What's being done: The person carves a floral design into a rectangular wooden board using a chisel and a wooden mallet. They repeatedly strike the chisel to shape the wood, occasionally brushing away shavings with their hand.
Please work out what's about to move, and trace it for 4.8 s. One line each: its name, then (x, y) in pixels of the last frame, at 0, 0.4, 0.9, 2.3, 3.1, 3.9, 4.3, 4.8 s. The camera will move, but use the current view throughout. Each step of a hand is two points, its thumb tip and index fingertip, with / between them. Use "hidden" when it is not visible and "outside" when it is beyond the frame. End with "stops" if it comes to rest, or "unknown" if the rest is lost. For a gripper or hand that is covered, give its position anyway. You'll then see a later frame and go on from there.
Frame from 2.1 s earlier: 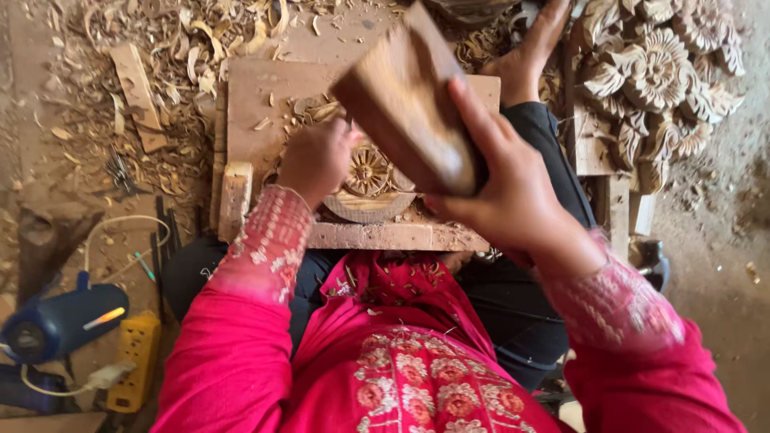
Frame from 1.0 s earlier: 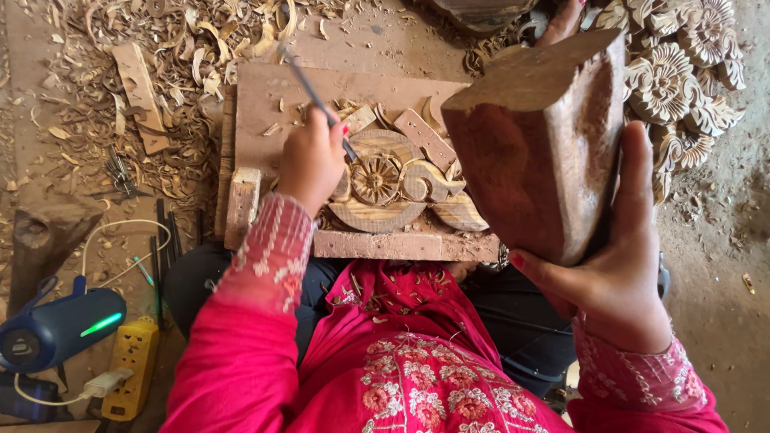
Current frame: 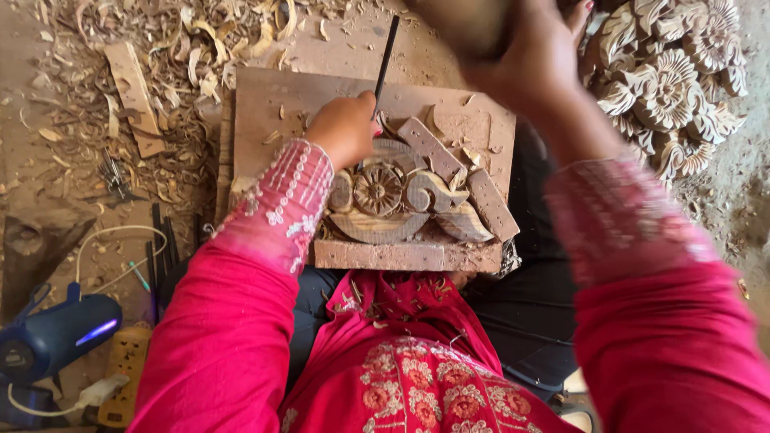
wooden mallet: (475, 24) (503, 99) (540, 177) (422, 92) (480, 221) stops
thin metal chisel: (384, 72) (247, 120) (337, 133) hidden (295, 116) (363, 153) (366, 153) (379, 149)
left hand: (375, 129)/(362, 114) (297, 130)/(292, 130) (368, 149)/(362, 143) (375, 150)/(384, 136) (330, 121)/(329, 124) (384, 154)/(377, 153) (386, 155)/(377, 153) (393, 154)/(385, 152)
right hand: (475, 92)/(497, 5) (496, 172)/(555, 86) (523, 244)/(591, 170) (419, 196)/(385, 7) (480, 274)/(521, 208) (479, 273)/(521, 204) (480, 274)/(522, 205) (482, 271)/(526, 197)

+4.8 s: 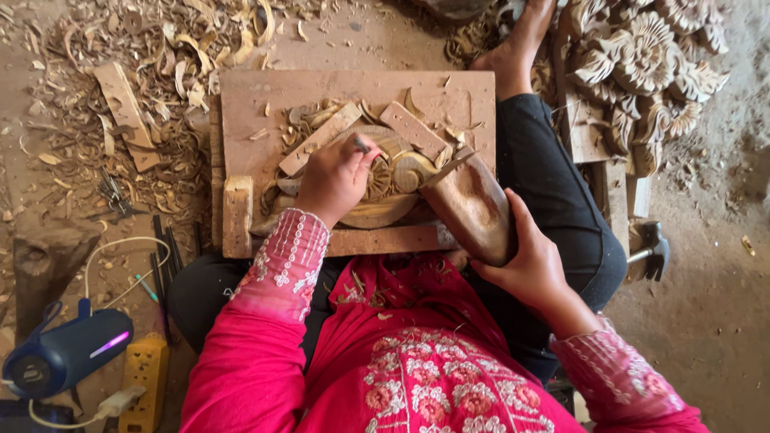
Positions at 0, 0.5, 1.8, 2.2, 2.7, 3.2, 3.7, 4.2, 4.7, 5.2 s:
wooden mallet: (472, 207) (344, 157) (471, 205) (471, 205) (490, 188) (469, 148) (514, 181) (560, 86) (506, 54) (479, 215)
thin metal chisel: (362, 147) hidden (301, 154) (304, 109) (378, 140) (306, 115) (324, 108) (420, 85) (415, 81) (290, 143)
left hand: (377, 150)/(369, 149) (370, 145)/(365, 143) (332, 141)/(333, 141) (342, 121)/(343, 124) (371, 144)/(365, 141) (313, 120)/(317, 127) (348, 124)/(342, 123) (383, 124)/(391, 109) (372, 117)/(379, 112) (331, 147)/(325, 144)
right hand: (475, 262)/(515, 184) (419, 236)/(381, 90) (470, 261)/(501, 191) (469, 262)/(499, 194) (482, 253)/(537, 172) (470, 236)/(511, 137) (502, 245)/(554, 168) (523, 162)/(619, 78) (506, 126)/(574, 33) (483, 270)/(520, 197)

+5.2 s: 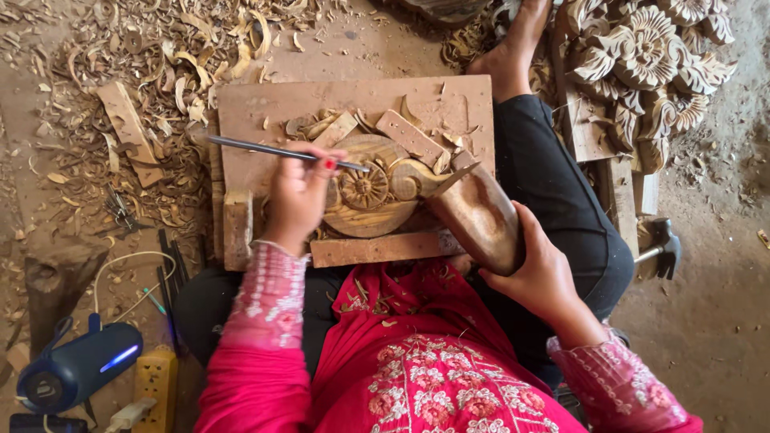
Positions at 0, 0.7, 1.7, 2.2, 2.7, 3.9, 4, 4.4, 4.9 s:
wooden mallet: (478, 216) (482, 216) (470, 176) (481, 210) (484, 213) (404, 116) (423, 82) (453, 101) (544, 153)
thin metal chisel: (289, 153) (342, 167) (377, 157) (318, 119) (329, 141) (361, 145) (364, 145) (302, 114) (358, 155)
left hand: (329, 155)/(323, 152) (370, 166)/(366, 164) (369, 167)/(378, 153) (325, 104)/(327, 109) (360, 149)/(348, 148) (375, 159)/(375, 151) (376, 159)/(376, 153) (332, 112)/(333, 117) (366, 162)/(367, 159)
right hand: (483, 271)/(518, 197) (486, 272)/(523, 197) (491, 260)/(511, 145) (482, 268)/(508, 197) (481, 267)/(508, 198) (458, 127)/(431, 78) (464, 122)/(445, 71) (477, 181)/(515, 83) (535, 233)/(617, 140)

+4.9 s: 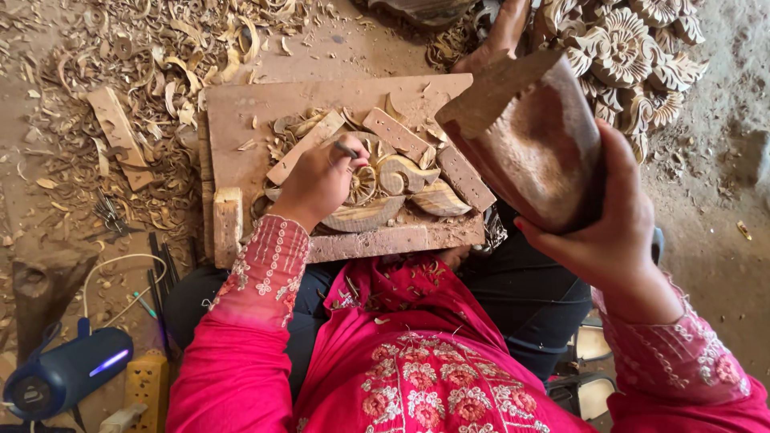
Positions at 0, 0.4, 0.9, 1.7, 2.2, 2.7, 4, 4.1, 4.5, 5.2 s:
wooden mallet: (529, 142) (594, 124) (448, 115) (390, 109) (515, 116) (543, 114) (498, 120) (511, 131) (527, 146) (522, 94)
thin metal chisel: (349, 152) (379, 152) (293, 106) (314, 126) (327, 138) (379, 154) (297, 101) (315, 108) (317, 125) (360, 96)
left hand: (358, 158)/(358, 155) (375, 155)/(372, 146) (321, 101)/(319, 105) (359, 149)/(358, 139) (345, 144)/(342, 145) (371, 159)/(370, 153) (325, 99)/(324, 107) (342, 117)/(339, 123) (345, 124)/(341, 125) (370, 124)/(369, 122)
right hand: (523, 222)/(599, 126) (539, 243)/(639, 91) (467, 216)/(496, 82) (454, 155)/(442, 74) (506, 202)/(587, 91) (526, 216)/(650, 92) (498, 217)/(555, 93) (509, 222)/(568, 109) (517, 229)/(581, 128) (510, 179)/(601, 63)

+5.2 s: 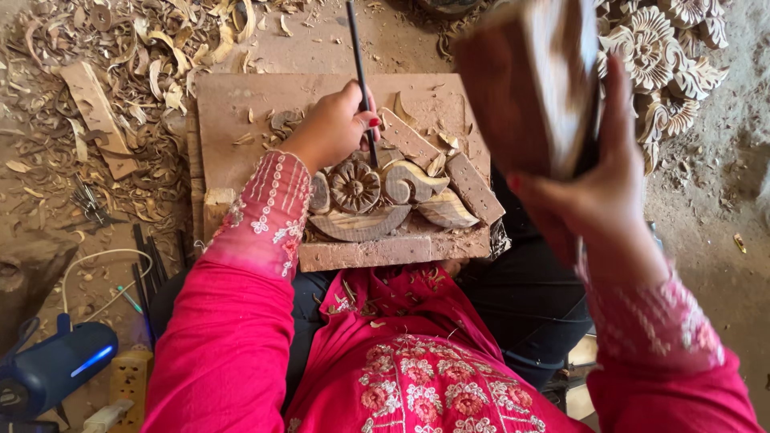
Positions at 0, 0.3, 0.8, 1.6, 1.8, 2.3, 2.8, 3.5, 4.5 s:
wooden mallet: (533, 90) (452, 13) (501, 67) (566, 147) (498, 158) (486, 174) (475, 196) (406, 89) (501, 130)
thin metal chisel: (362, 84) (375, 84) (262, 119) (389, 157) (364, 150) (297, 130) (302, 156) (343, 150) (318, 196)
left hand: (372, 114)/(371, 111) (380, 115)/(379, 112) (291, 122)/(294, 129) (381, 157)/(376, 148) (370, 153)/(377, 145) (335, 135)/(328, 134) (341, 159)/(333, 156) (372, 164)/(366, 163) (358, 180)/(350, 182)
right hand: (516, 177)/(617, 62) (470, 45)/outside (499, 149)/(551, 48) (547, 240)/(648, 130) (509, 245)/(562, 125) (488, 239)/(526, 149) (478, 257)/(516, 182) (462, 146)/(490, 80) (501, 206)/(570, 109)

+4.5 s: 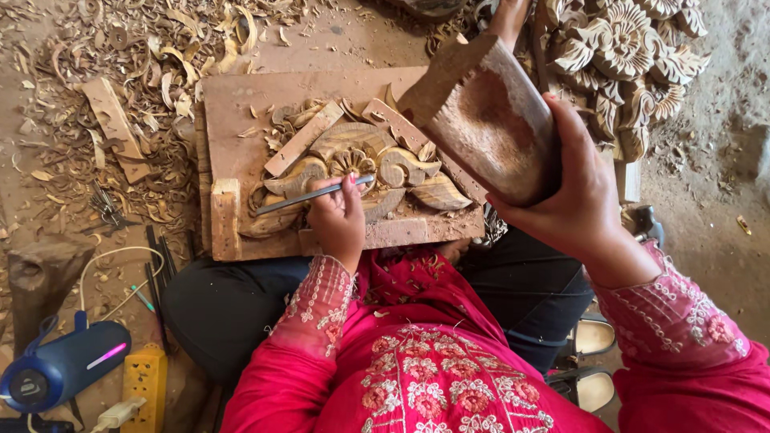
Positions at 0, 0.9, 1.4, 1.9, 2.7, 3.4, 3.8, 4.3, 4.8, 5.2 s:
wooden mallet: (487, 120) (492, 98) (564, 206) (641, 264) (486, 207) (490, 189) (348, 157) (462, 195) (463, 195) (493, 134)
thin metal chisel: (313, 194) (417, 247) (457, 209) (452, 211) (356, 163) (342, 180) (319, 184) (290, 189) (325, 153) (357, 134)
left hand: (352, 178)/(344, 180) (420, 216)/(422, 209) (478, 225)/(469, 213) (464, 215)/(448, 215) (363, 169)/(367, 162) (374, 172)/(365, 169) (368, 181)/(367, 180) (337, 186)/(329, 184) (356, 167)/(347, 161) (369, 163)/(362, 161)
right hand: (491, 196)/(552, 96) (493, 171)/(551, 81) (540, 259)/(618, 197) (516, 299)/(628, 234) (484, 265)/(534, 189) (485, 254)/(551, 166) (425, 165)/(369, 170) (476, 247)/(502, 167) (479, 249)/(505, 175) (492, 217)/(545, 126)

